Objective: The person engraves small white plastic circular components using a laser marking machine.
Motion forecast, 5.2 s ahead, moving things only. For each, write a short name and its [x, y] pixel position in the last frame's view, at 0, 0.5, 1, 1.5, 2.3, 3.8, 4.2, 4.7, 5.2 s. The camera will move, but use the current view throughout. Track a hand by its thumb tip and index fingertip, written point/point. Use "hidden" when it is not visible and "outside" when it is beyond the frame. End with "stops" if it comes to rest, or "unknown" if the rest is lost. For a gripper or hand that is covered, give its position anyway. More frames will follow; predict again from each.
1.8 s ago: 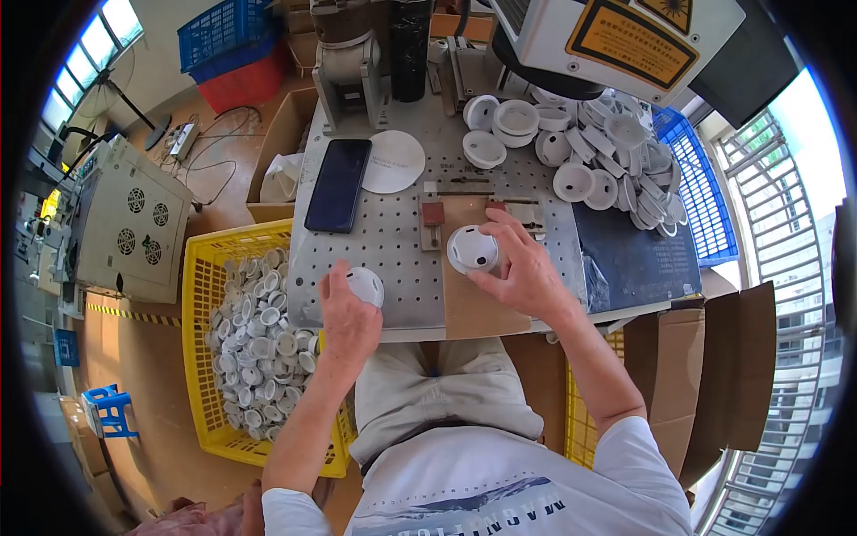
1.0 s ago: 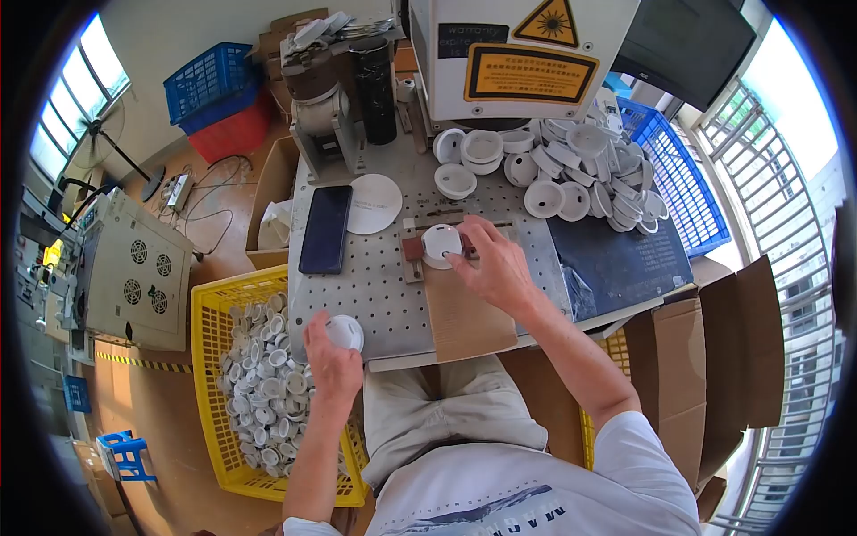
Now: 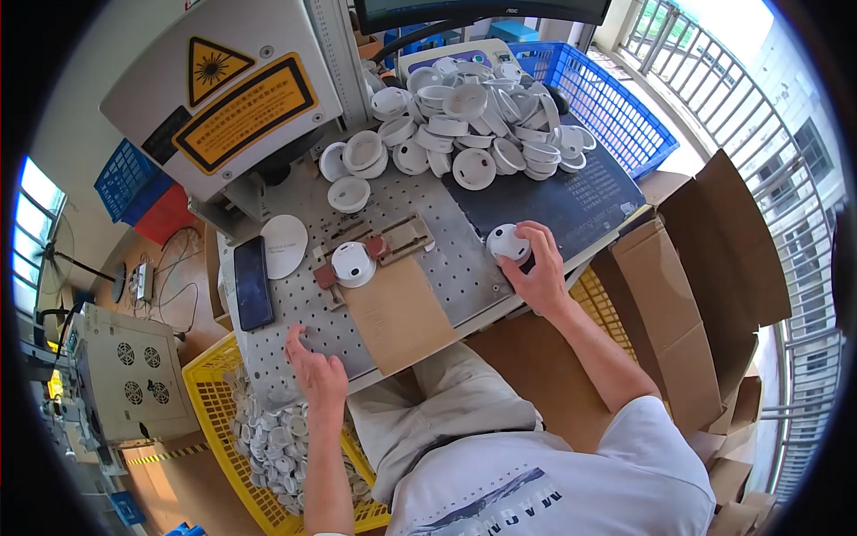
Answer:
white plastic lid: [352, 263] [352, 263] [353, 262] [328, 342] [309, 351] [247, 406] hidden hidden hidden
white plastic lid: [509, 244] [475, 251] [458, 261] [390, 290] [344, 264] [350, 263] [350, 263] [383, 316] [289, 362]
white plastic lid: [348, 194] [348, 194] [348, 194] [348, 194] [348, 194] [448, 227] [454, 252] [406, 278] [352, 281]
left hand: [327, 360]/[321, 364] [328, 360]/[320, 363] [345, 290]/[341, 290] [339, 356]/[336, 352] [313, 363]/[308, 357] [246, 413]/[232, 393] [245, 366]/[240, 357] [381, 332]/[378, 330] [301, 372]/[294, 366]
right hand: [508, 256]/[524, 234] [489, 272]/[476, 233] [459, 280]/[457, 234] [405, 306]/[397, 281] [350, 285]/[352, 260] [448, 240]/[450, 202] [457, 266]/[450, 215] [417, 299]/[409, 258] [362, 301]/[355, 278]

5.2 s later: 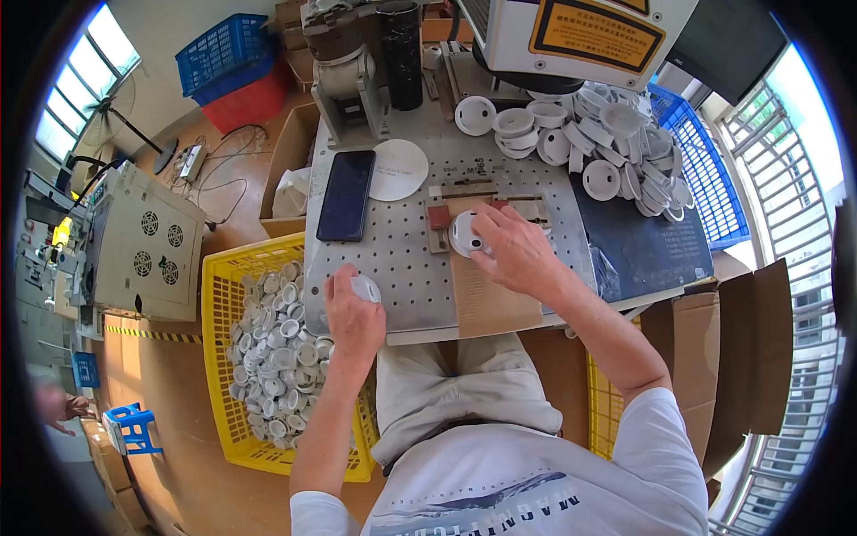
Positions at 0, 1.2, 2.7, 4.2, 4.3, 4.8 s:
white plastic lid: [364, 289] [323, 313] hidden hidden hidden hidden
white plastic lid: [469, 233] [470, 216] [470, 216] [413, 290] [413, 290] [420, 298]
white plastic lid: hidden hidden [618, 217] [468, 229] [468, 227] [470, 215]
left hand: [370, 305]/[367, 296] [322, 323]/[318, 301] [434, 248]/[441, 235] [411, 308]/[412, 292] [411, 308]/[412, 292] [421, 313]/[419, 294]
right hand: [478, 256]/[482, 231] [508, 158]/[514, 131] [612, 230]/[629, 197] [468, 249]/[474, 217] [466, 246]/[474, 216] [480, 267]/[490, 238]

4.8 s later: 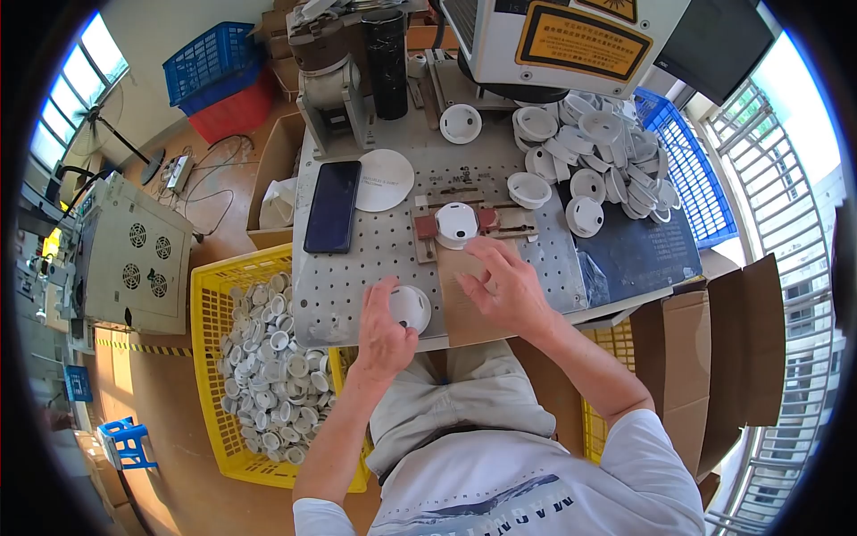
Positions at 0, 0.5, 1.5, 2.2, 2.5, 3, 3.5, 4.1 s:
white plastic lid: [408, 308] [565, 281] [522, 273] [467, 267] [457, 251] [452, 225] stops
white plastic lid: [455, 224] [455, 224] [465, 280] [408, 291] [402, 293] [402, 293] [396, 293] [405, 293]
left hand: [410, 323]/[408, 304] [554, 302]/[557, 263] [457, 299]/[456, 292] [406, 311]/[405, 303] [403, 313]/[400, 303] [401, 312]/[401, 296] [377, 316]/[364, 282] [400, 310]/[399, 290]
right hand: [468, 276]/[478, 247] [580, 286]/[565, 252] [546, 252]/[536, 274] [472, 292]/[476, 256] [457, 273]/[468, 240] [450, 247]/[458, 221] [497, 266]/[501, 256] [525, 240]/[528, 231]

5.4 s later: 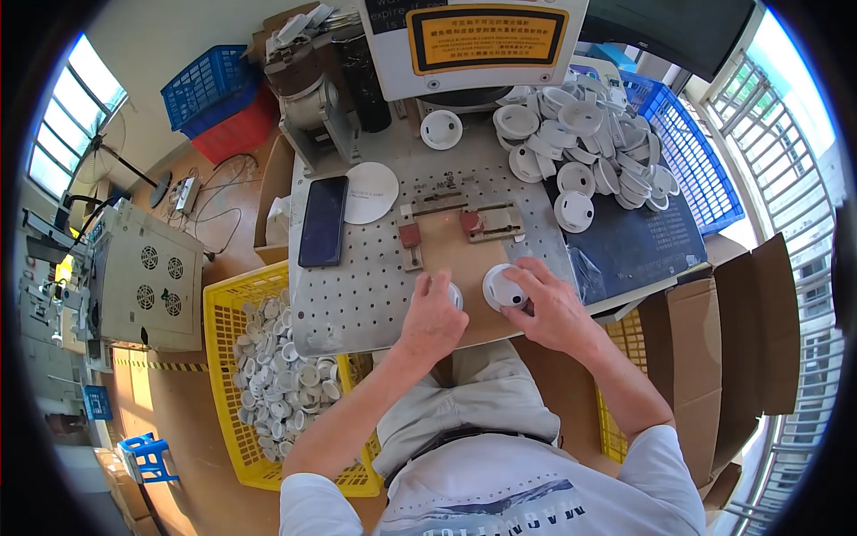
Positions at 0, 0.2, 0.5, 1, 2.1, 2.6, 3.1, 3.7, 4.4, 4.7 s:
white plastic lid: [453, 296] [342, 302] [331, 303] [331, 306] hidden hidden hidden hidden hidden hidden
white plastic lid: [505, 287] [453, 262] [442, 241] [440, 229] [437, 228] [340, 296] [343, 297] [342, 297] hidden hidden
white plastic lid: [573, 210] [573, 210] [573, 210] [573, 210] [548, 254] [468, 268] [441, 242] [436, 227] [439, 230] [446, 222]
white plastic lid: [576, 180] [576, 180] [576, 180] [576, 180] [576, 180] [576, 180] [576, 180] [576, 180] [571, 189] [528, 259]
left hand: [446, 311]/[444, 307] [350, 315]/[348, 303] [337, 314]/[334, 311] [332, 320]/[332, 314] [463, 256]/[458, 257] [340, 310]/[342, 307] [347, 309]/[344, 308] [344, 310]/[343, 308] [282, 325]/[273, 308] [450, 246]/[448, 243]
right hand: [510, 308]/[511, 274] [457, 288]/[457, 258] [437, 263]/[444, 239] [449, 253]/[454, 229] [553, 274]/[569, 246] [475, 295]/[479, 267] [436, 266]/[450, 244] [430, 250]/[442, 228] [575, 210]/[573, 197] [553, 251]/[550, 256]

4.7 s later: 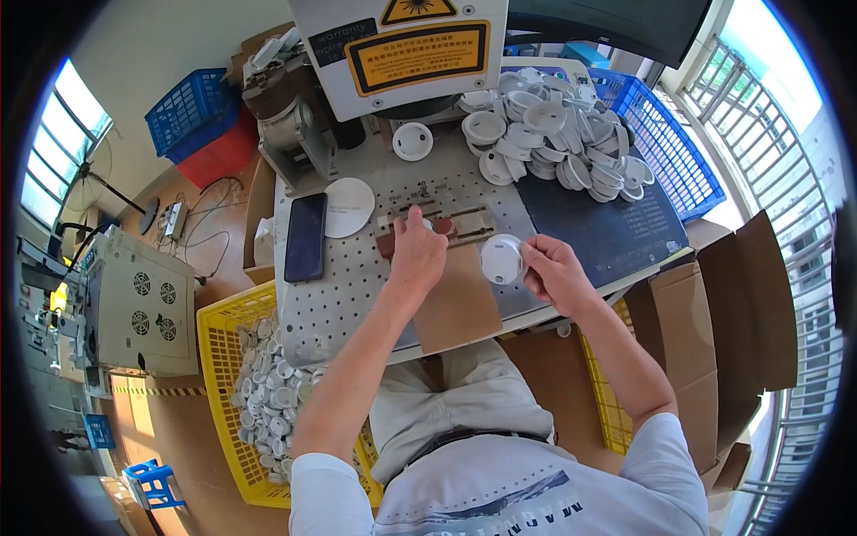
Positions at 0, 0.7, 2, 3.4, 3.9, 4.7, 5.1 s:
white plastic lid: [412, 141] [412, 141] [412, 141] [449, 285] [414, 256] [416, 237] [416, 237]
white plastic lid: [422, 229] [340, 308] [243, 400] hidden hidden hidden hidden
white plastic lid: [502, 259] [420, 264] [416, 237] [341, 303] [341, 302] [278, 368] hidden
left hand: [426, 252]/[425, 250] [345, 322]/[342, 317] [232, 415]/[218, 395] [341, 316]/[340, 308] [347, 316]/[344, 311] [276, 376]/[264, 353] [265, 361]/[253, 340]
right hand: [524, 248]/[522, 253] [427, 285]/[422, 256] [444, 166]/[451, 149] [455, 306]/[466, 283] [416, 275]/[425, 253] [461, 256]/[466, 239] [484, 244]/[486, 232]

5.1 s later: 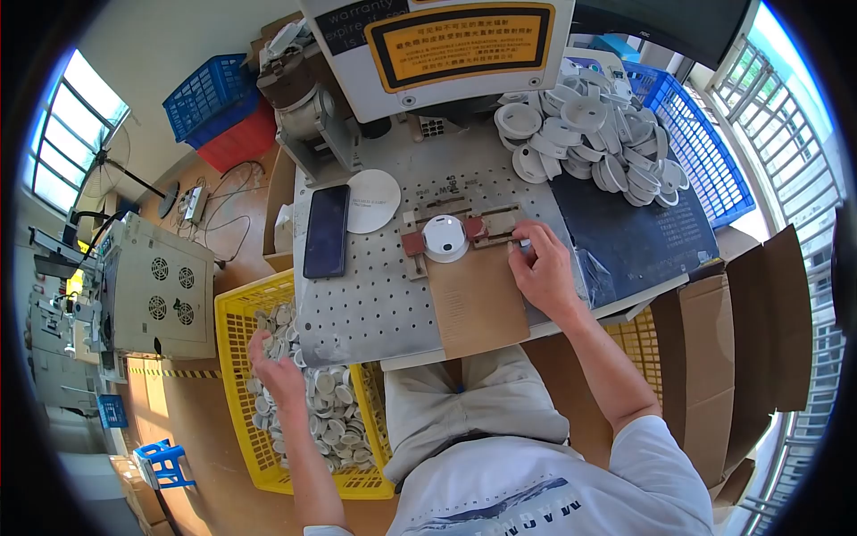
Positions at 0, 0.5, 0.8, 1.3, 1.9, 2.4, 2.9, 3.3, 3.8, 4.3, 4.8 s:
white plastic lid: [445, 237] [442, 234] [413, 313] [354, 322] [355, 321] [355, 321] [262, 380] hidden hidden hidden hidden
white plastic lid: hidden hidden hidden [553, 237] [460, 290] [437, 237] [445, 239] [445, 239] [463, 251] [352, 310] [352, 311]
white plastic lid: hidden hidden hidden [534, 205] [534, 205] [534, 205] [534, 205] [538, 217] [551, 275] [475, 290] [436, 257]
left hand: [281, 360]/[269, 338] [470, 262]/[465, 260] [417, 328]/[418, 321] [359, 334]/[357, 328] [359, 333]/[356, 330] [361, 334]/[357, 331] [263, 386]/[253, 368] [287, 343]/[281, 331] [467, 272]/[462, 271] [353, 324]/[353, 318] [361, 321]/[358, 320]
right hand: [516, 249]/[520, 236] [555, 210]/[560, 207] [542, 158]/[559, 169] [552, 258]/[575, 239] [469, 316]/[473, 287] [435, 260]/[444, 240] [518, 231]/[526, 187] [535, 236]/[539, 184] [554, 300]/[564, 252] [477, 308]/[473, 270] [436, 272]/[442, 248]

